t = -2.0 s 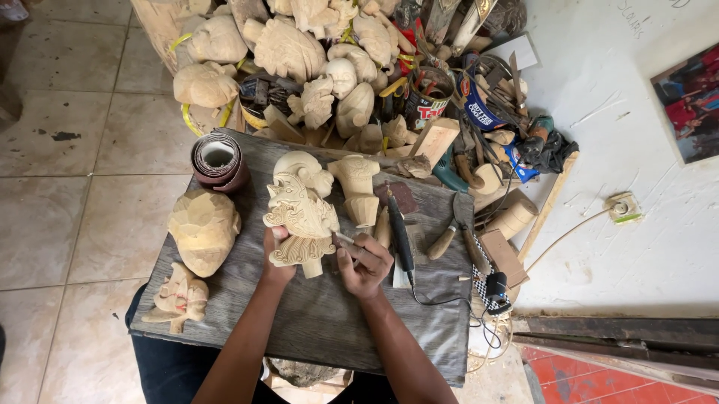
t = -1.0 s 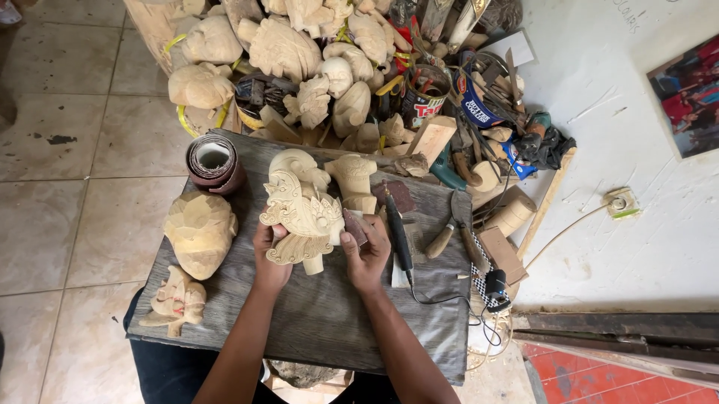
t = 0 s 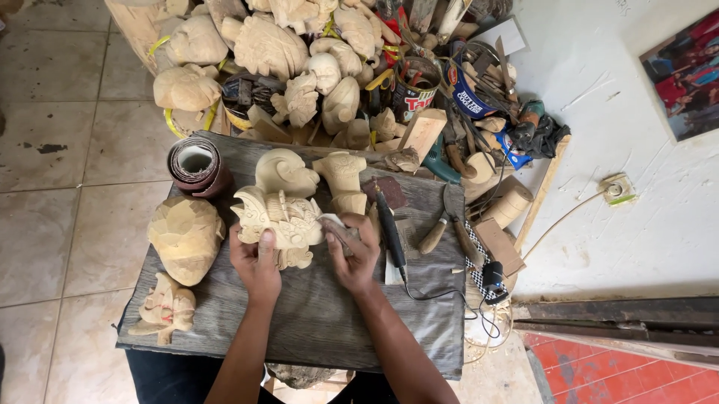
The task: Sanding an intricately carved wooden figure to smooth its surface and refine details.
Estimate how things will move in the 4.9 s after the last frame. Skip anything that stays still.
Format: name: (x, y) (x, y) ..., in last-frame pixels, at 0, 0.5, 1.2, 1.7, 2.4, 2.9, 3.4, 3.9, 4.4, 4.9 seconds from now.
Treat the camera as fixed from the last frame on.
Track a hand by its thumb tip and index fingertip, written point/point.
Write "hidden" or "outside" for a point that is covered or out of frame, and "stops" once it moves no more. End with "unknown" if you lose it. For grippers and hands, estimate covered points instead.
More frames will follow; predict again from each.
ornate carved wooden puppet head with crown: (281, 222) (278, 223) (276, 223) (274, 223) (278, 224) (282, 227) (285, 225) (287, 225) (281, 226) (293, 235)
small folded piece of sandpaper: (336, 227) (330, 229) (323, 234) (319, 235) (318, 237) (325, 231) (325, 229) (321, 233) (330, 226) (340, 222)
right hand: (332, 231)/(327, 220) (326, 238)/(320, 225) (319, 245)/(315, 233) (320, 244)/(315, 233) (318, 245)/(313, 233) (324, 240)/(321, 229) (321, 239)/(319, 226) (317, 244)/(312, 233) (330, 240)/(324, 227) (341, 231)/(331, 215)

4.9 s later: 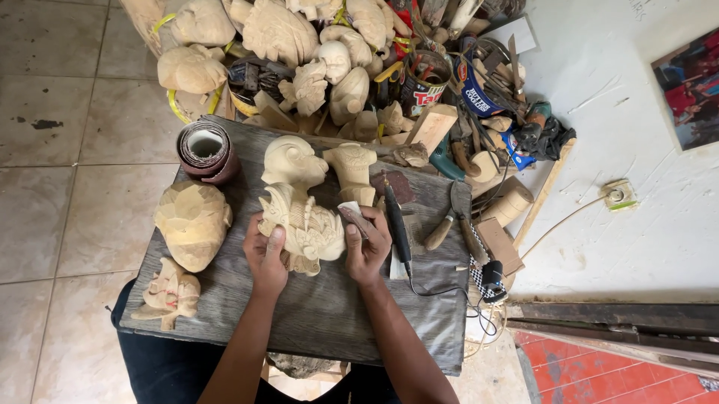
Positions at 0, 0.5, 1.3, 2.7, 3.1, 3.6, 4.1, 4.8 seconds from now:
ornate carved wooden puppet head with crown: (302, 226) (314, 233) (322, 239) (318, 241) (317, 241) (321, 237) (326, 234) (328, 212)
small folded piece of sandpaper: (353, 214) (350, 219) (344, 196) (330, 207) (327, 206) (328, 204) (350, 184) (324, 190)
left hand: (279, 228)/(279, 219) (285, 226)/(287, 205) (331, 280)/(312, 199) (325, 275)/(304, 204) (323, 273)/(302, 203) (323, 273)/(303, 204) (332, 279)/(298, 198) (319, 243)/(313, 189)
right hand: (353, 223)/(344, 207) (358, 232)/(342, 217) (356, 204)/(341, 195) (338, 215)/(331, 208) (342, 207)/(332, 205) (347, 201)/(335, 205) (362, 191)/(352, 189) (342, 189)/(329, 188)

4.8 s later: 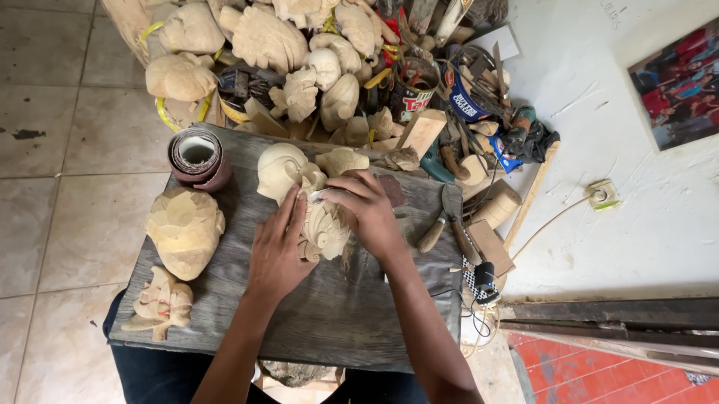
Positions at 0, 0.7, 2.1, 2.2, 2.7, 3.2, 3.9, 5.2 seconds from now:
small folded piece of sandpaper: (318, 196) (316, 209) (307, 228) (311, 219) (321, 196) (314, 212) (327, 199) (327, 179)
right hand: (336, 195)/(323, 194) (343, 207)/(315, 210) (329, 226)/(308, 232) (335, 216)/(313, 221) (333, 205)/(318, 204) (328, 216)/(311, 218) (342, 203)/(326, 203) (347, 172)/(328, 176)

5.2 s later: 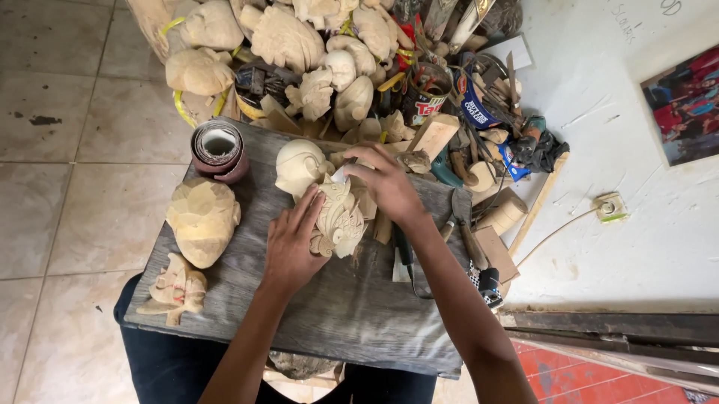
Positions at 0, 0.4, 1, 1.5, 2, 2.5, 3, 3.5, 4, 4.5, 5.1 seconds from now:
ornate carved wooden puppet head with crown: (336, 218) (334, 218) (335, 218) (336, 219) (332, 218) (319, 219) (316, 213) (326, 211) (297, 211) stops
small folded piece of sandpaper: (340, 175) (330, 209) (350, 205) (338, 206) (358, 185) (323, 192) (320, 191) (345, 182) (341, 188) (319, 218) (321, 219)
left hand: (324, 250)/(320, 194) (326, 249)/(321, 193) (325, 250)/(321, 195) (324, 250)/(321, 195) (327, 251)/(309, 199) (341, 258)/(286, 191) (337, 251)/(282, 192) (338, 244)/(300, 187) (331, 245)/(283, 189) (321, 244)/(269, 179) (312, 247)/(280, 186)
right hand: (361, 169)/(342, 172) (354, 201)/(330, 206) (365, 201)/(354, 203) (357, 202)/(339, 202) (372, 186)/(360, 183) (345, 194)/(330, 190) (351, 192)/(330, 193) (361, 189)/(349, 184) (346, 197)/(335, 189) (333, 206)/(321, 208) (335, 209)/(322, 214)

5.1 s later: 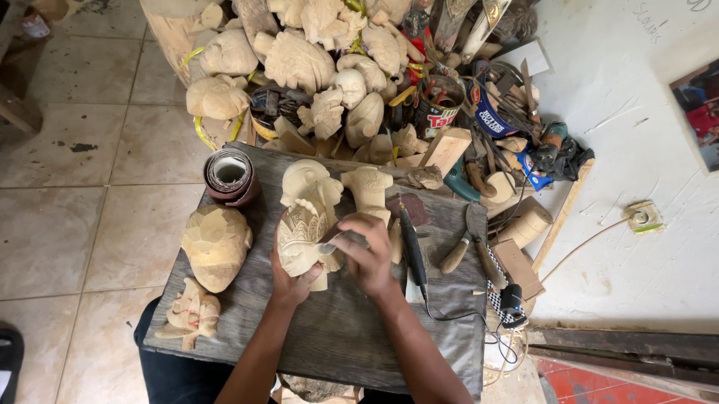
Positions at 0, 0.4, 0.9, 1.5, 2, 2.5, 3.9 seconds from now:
ornate carved wooden puppet head with crown: (306, 236) (298, 232) (290, 230) (308, 232) (311, 235) (308, 235) (304, 232)
small folded piece of sandpaper: (329, 241) (321, 240) (325, 225) (331, 230) (342, 216) (337, 234) (319, 247)
left hand: (320, 270)/(289, 210) (313, 257)/(298, 229) (310, 256)/(298, 224) (308, 257)/(303, 221) (306, 255)/(304, 221) (304, 253)/(303, 221) (301, 251)/(299, 222)
right hand: (343, 231)/(330, 236) (341, 230)/(328, 236) (348, 222)/(333, 224) (350, 223)/(336, 225) (358, 213)/(346, 213) (353, 221)/(339, 227) (332, 242)/(320, 249)

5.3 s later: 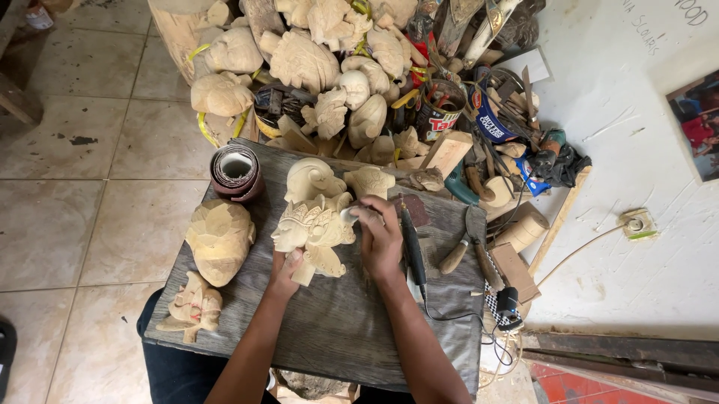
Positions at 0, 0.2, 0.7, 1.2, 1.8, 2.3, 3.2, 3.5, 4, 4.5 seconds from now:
ornate carved wooden puppet head with crown: (313, 230) (307, 230) (307, 228) (311, 234) (314, 236) (315, 234) (327, 238) stops
small folded piece of sandpaper: (349, 214) (331, 238) (333, 236) (335, 239) (351, 217) (357, 206) (351, 204) (353, 205) (338, 225) (340, 216)
left hand: (303, 248)/(305, 214) (299, 245)/(302, 212) (300, 250)/(299, 219) (306, 254)/(304, 224) (308, 249)/(314, 227) (306, 241)/(317, 229) (304, 246)/(314, 231) (309, 243)/(319, 231) (311, 239)/(316, 226) (316, 241)/(322, 227)
right hand: (364, 214)/(351, 213) (346, 230)/(331, 235) (350, 225)/(335, 229) (350, 227)/(338, 230) (366, 215)/(353, 215) (371, 209)/(357, 208) (365, 213)/(358, 207) (369, 207)/(356, 206) (363, 218)/(345, 219) (368, 212)/(352, 211)

